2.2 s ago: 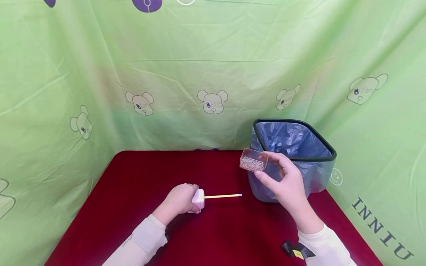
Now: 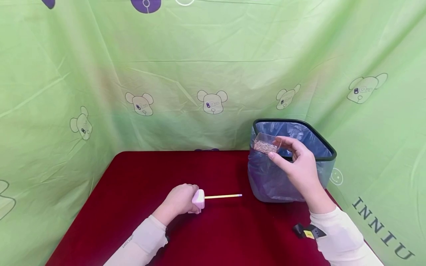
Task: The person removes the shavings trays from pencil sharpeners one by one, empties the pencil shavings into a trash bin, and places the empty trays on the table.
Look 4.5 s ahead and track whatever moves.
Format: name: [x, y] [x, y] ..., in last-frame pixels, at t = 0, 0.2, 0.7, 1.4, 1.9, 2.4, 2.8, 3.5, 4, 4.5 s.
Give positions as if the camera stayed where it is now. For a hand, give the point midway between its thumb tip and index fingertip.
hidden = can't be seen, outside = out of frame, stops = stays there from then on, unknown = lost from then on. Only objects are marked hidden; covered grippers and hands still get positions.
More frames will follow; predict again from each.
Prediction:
clear plastic shavings tray: [267, 144] [267, 143] [271, 140] [275, 137] [279, 134] [281, 131] [283, 131] [286, 132] stops
right hand: [278, 147] [279, 146] [283, 142] [287, 140] [289, 136] [292, 133] [294, 132] stops

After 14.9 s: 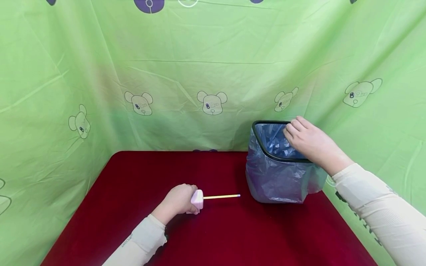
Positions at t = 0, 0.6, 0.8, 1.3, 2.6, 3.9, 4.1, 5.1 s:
clear plastic shavings tray: [288, 138] [289, 137] [290, 137] [290, 135] [289, 134] [287, 132] [285, 132] [274, 129]
right hand: [296, 131] [299, 131] [300, 131] [300, 132] [298, 133] [295, 133] [294, 133] [283, 131]

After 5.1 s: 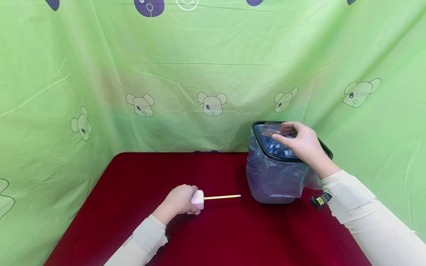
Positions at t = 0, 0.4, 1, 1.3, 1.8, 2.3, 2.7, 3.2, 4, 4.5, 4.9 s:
clear plastic shavings tray: [273, 129] [266, 129] [256, 131] [251, 131] [242, 133] [235, 137] [229, 141] [226, 148] [223, 158] [222, 165] [222, 169]
right hand: [282, 131] [276, 130] [266, 132] [262, 132] [252, 134] [245, 138] [240, 142] [236, 149] [234, 159] [233, 166] [232, 171]

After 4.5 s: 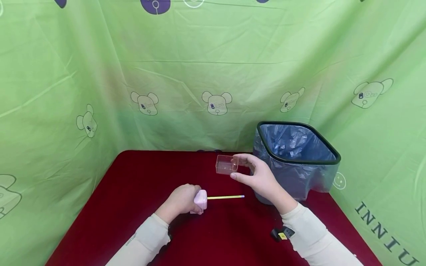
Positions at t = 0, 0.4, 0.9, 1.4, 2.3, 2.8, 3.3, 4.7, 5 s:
clear plastic shavings tray: [226, 165] [226, 170] [225, 177] [224, 184] [222, 194] [221, 199] [221, 202] [219, 212] [219, 214]
right hand: [237, 166] [237, 171] [235, 179] [234, 186] [231, 196] [231, 200] [230, 204] [227, 214] [227, 215]

